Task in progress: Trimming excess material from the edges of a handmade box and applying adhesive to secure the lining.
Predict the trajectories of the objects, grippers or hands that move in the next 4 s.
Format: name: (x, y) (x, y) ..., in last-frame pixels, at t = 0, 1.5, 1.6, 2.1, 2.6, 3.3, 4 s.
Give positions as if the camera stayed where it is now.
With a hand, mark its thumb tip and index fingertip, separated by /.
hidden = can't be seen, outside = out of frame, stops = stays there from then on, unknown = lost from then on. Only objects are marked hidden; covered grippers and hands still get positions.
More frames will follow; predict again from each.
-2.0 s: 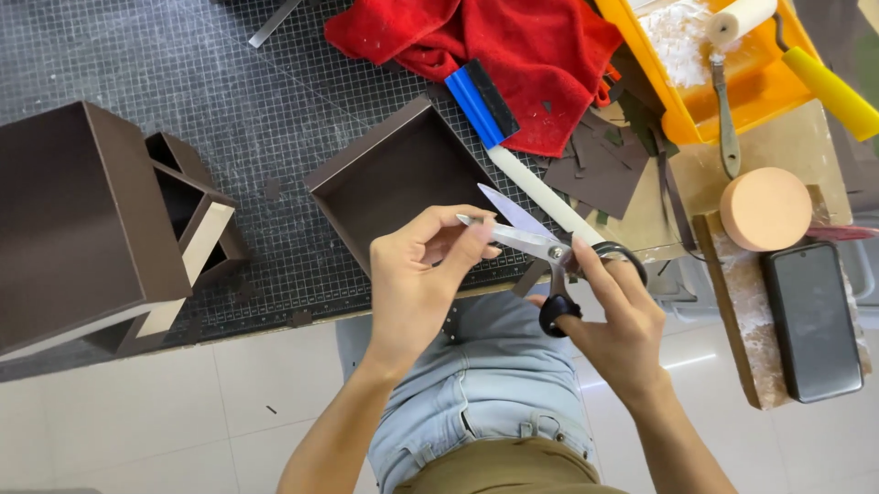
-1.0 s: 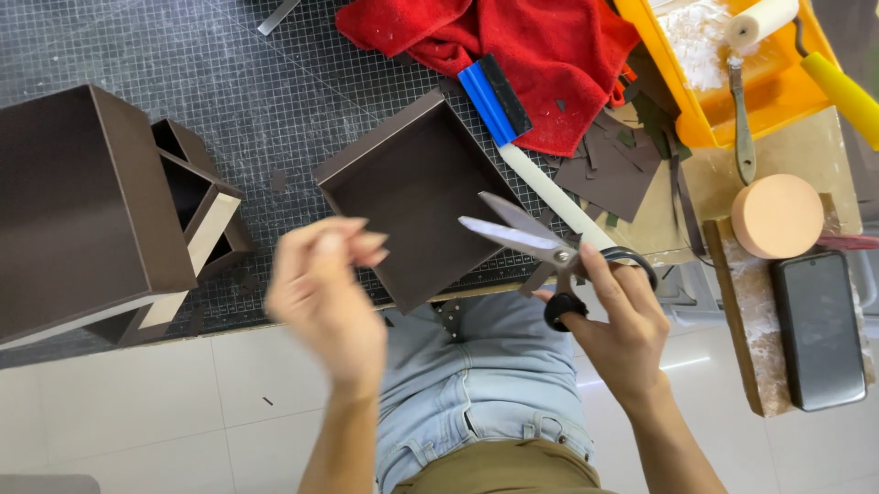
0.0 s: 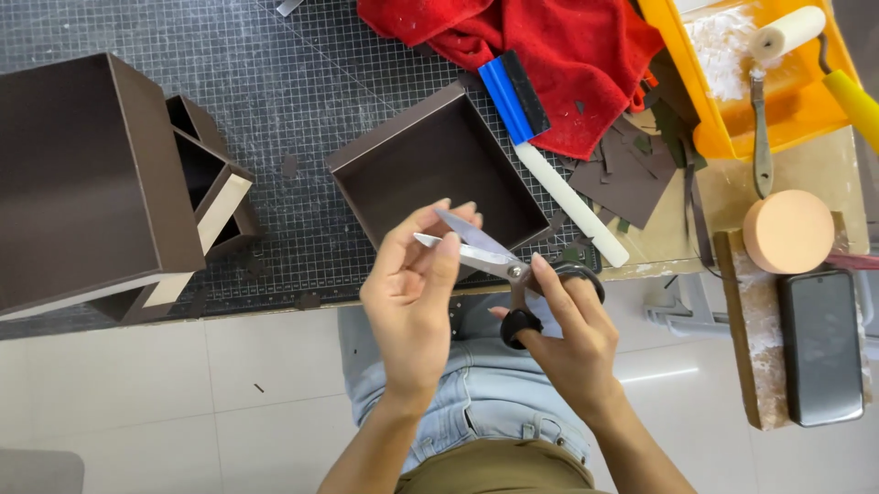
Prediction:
black-handled scissors: (515, 272) (508, 266) (510, 265) (509, 269) (505, 272) (566, 234) (475, 322)
shallow dark brown open box: (437, 185) (437, 185) (437, 185) (437, 185) (437, 185) (437, 185) (458, 150)
left hand: (453, 242)/(448, 208) (428, 230)/(416, 191) (434, 230)/(426, 195) (427, 231)/(431, 204) (418, 233)/(425, 211) (365, 233)/(366, 192) (479, 188)/(451, 212)
right hand: (500, 301)/(542, 264) (489, 304)/(530, 261) (489, 304)/(532, 261) (488, 306)/(530, 265) (486, 304)/(527, 266) (543, 293)/(582, 234) (549, 386)/(471, 337)

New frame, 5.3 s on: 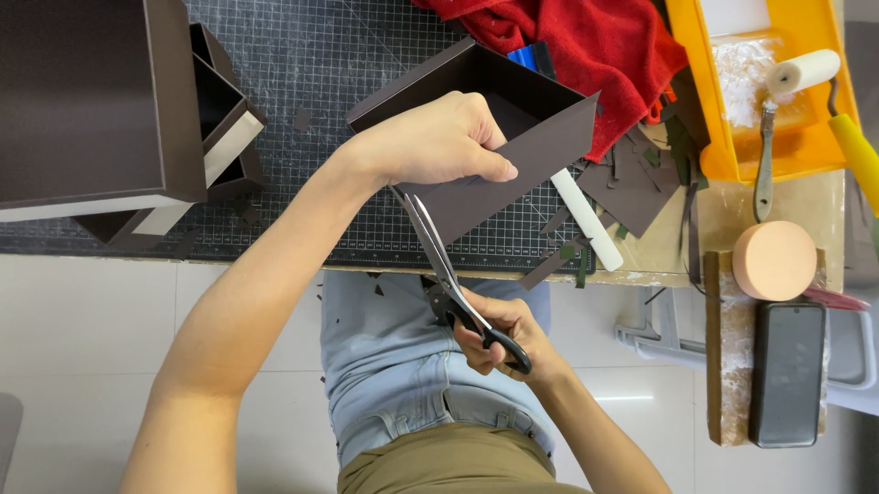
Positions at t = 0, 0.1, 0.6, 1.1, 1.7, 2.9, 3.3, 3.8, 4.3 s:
black-handled scissors: (455, 295) (454, 294) (472, 309) (560, 259) (584, 242) (583, 245) (582, 247) (597, 230) (506, 323)
shallow dark brown open box: (478, 134) (478, 135) (439, 117) (427, 119) (443, 153) (452, 186) (453, 188) (432, 169) (458, 151)
left hand: (509, 177)/(452, 151) (509, 177)/(452, 151) (506, 141)/(490, 166) (479, 177)/(479, 148) (527, 183)/(528, 188) (523, 199)/(508, 205) (524, 200)/(509, 207) (510, 222)/(516, 223) (474, 203)/(436, 222)
right hand: (497, 352)/(451, 290) (496, 355)/(453, 290) (490, 364)/(469, 294) (556, 328)/(561, 255) (549, 304)/(594, 245) (563, 302)/(594, 264) (581, 296)/(590, 267) (645, 267)/(596, 251) (578, 396)/(513, 331)

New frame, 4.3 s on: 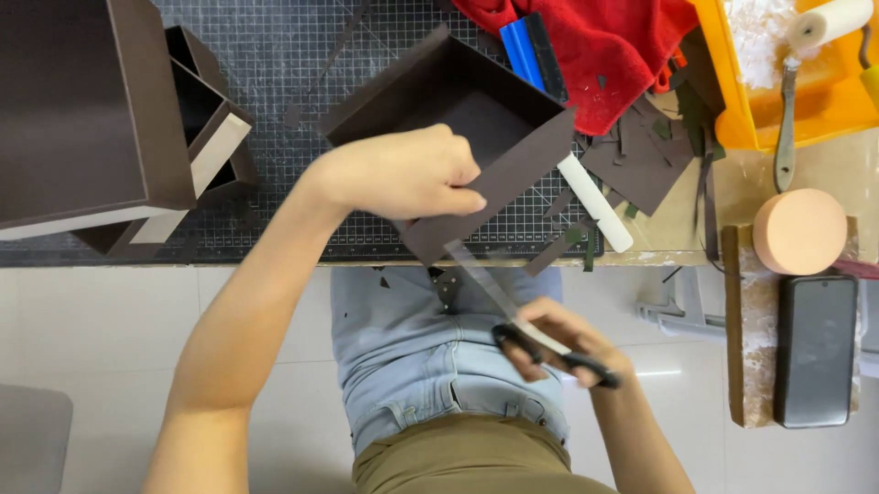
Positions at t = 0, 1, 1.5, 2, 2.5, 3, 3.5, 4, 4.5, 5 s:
black-handled scissors: (511, 313) (462, 298) (464, 298) (464, 298) (623, 188) (614, 148) stops
shallow dark brown open box: (450, 137) (463, 138) (464, 138) (463, 135) (419, 90) (418, 102) (419, 99) (430, 99) (429, 114) (428, 111)
small glue brush with olive handle: (787, 123) (787, 123) (787, 123) (787, 123) (787, 123) (808, 113) outside outside (753, 50) (518, 261)
left hand: (471, 191)/(433, 212) (483, 181)/(447, 207) (482, 180)/(449, 206) (484, 178)/(448, 205) (449, 178)/(443, 184) (464, 184)/(535, 128) (458, 178)/(533, 124) (482, 196)/(546, 122) (463, 259)/(430, 190) (453, 236)/(428, 186)
right hand: (587, 386)/(519, 320) (517, 364)/(467, 299) (515, 367)/(469, 300) (504, 367)/(471, 297) (620, 245)/(628, 193) (794, 144)/(800, 125) outside outside (874, 46)/(765, 56) (470, 235)/(473, 233)

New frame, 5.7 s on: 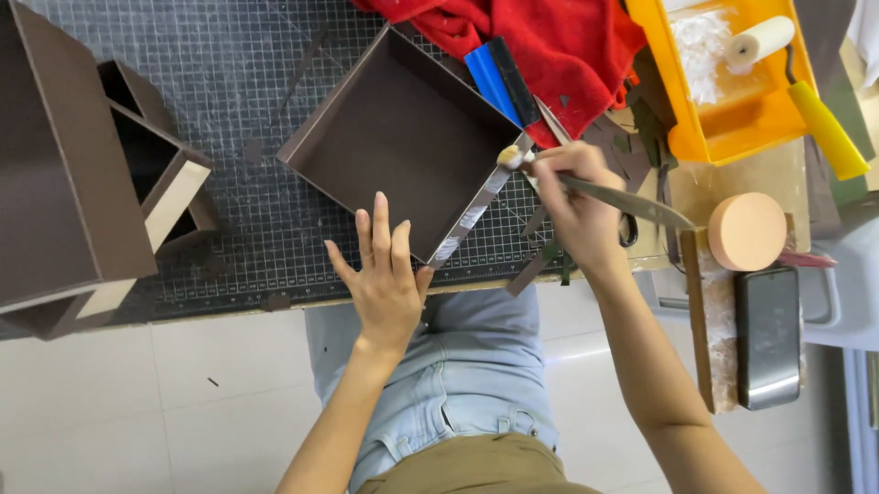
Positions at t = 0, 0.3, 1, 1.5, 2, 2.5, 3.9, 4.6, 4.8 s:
small glue brush with olive handle: (597, 191) (618, 158) (532, 261) (513, 303) (552, 281) (597, 215) (633, 156) (632, 158) (648, 153)
right hand: (538, 160)/(541, 169) (553, 143)/(559, 149) (468, 253)/(474, 262) (461, 276)/(467, 287) (481, 257)/(489, 270) (541, 178)/(538, 194) (567, 136)/(562, 148) (584, 137)/(575, 142) (595, 134)/(586, 142)

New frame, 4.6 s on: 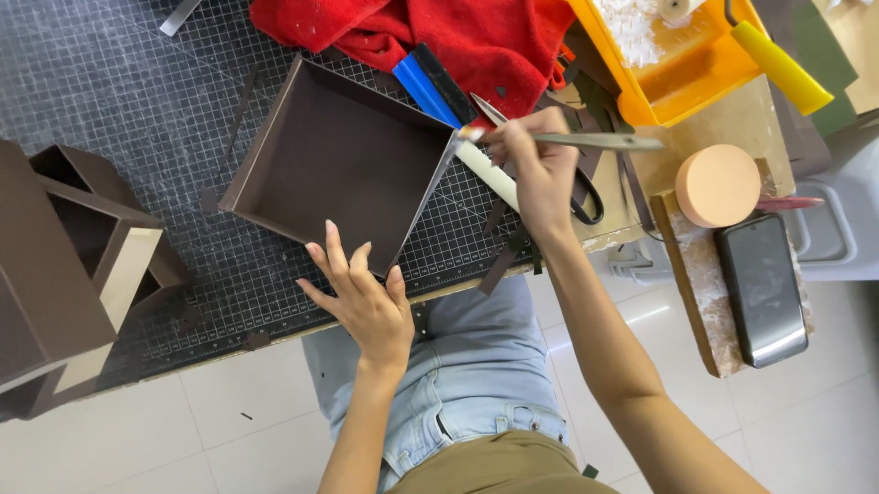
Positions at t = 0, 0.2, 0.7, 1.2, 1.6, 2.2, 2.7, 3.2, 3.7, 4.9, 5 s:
shallow dark brown open box: (343, 165) (345, 163) (346, 163) (344, 165) (342, 163) (347, 162) (353, 163) (329, 160) (380, 169) stops
small glue brush with olive handle: (563, 139) (579, 131) (570, 123) (531, 149) (516, 179) (533, 225) outside outside (635, 109) (537, 226) (581, 213)
left hand: (400, 272)/(371, 248) (399, 272)/(370, 248) (405, 274)/(370, 245) (404, 274)/(366, 241) (405, 269)/(366, 232) (408, 270)/(368, 234) (347, 193)/(334, 157) (282, 223)/(299, 244) (490, 294)/(503, 275) (410, 287)/(392, 237) (409, 287)/(390, 239)
right hand: (518, 125)/(512, 131) (530, 120)/(523, 129) (503, 127)/(502, 139) (474, 141)/(477, 150) (458, 174)/(464, 188) (486, 205)/(486, 219) outside outside/(643, 5) (570, 93)/(579, 105) (488, 216)/(495, 223) (512, 194)/(520, 206)

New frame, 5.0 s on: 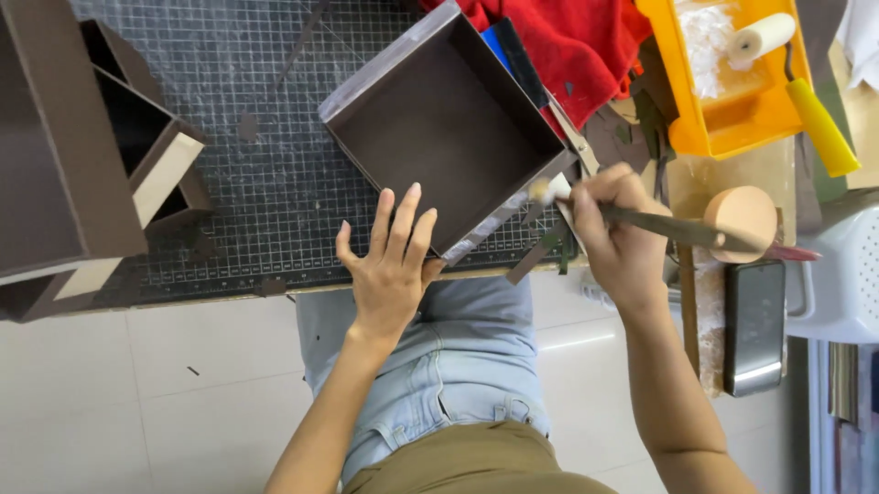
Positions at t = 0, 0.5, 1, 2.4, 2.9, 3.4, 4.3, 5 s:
small glue brush with olive handle: (646, 221) (669, 196) (664, 198) (616, 276) (568, 275) (644, 255) (683, 184) (667, 206)
left hand: (447, 262)/(434, 210) (445, 266)/(433, 215) (447, 265)/(433, 211) (448, 265)/(437, 208) (448, 263)/(436, 206) (458, 262)/(426, 224) stops
right hand: (579, 189)/(582, 203) (607, 161)/(602, 169) (603, 162)/(597, 175) (540, 235)/(526, 256) (528, 235)/(516, 252) (580, 211)/(564, 231) (643, 153)/(627, 164) (621, 166)/(606, 176)

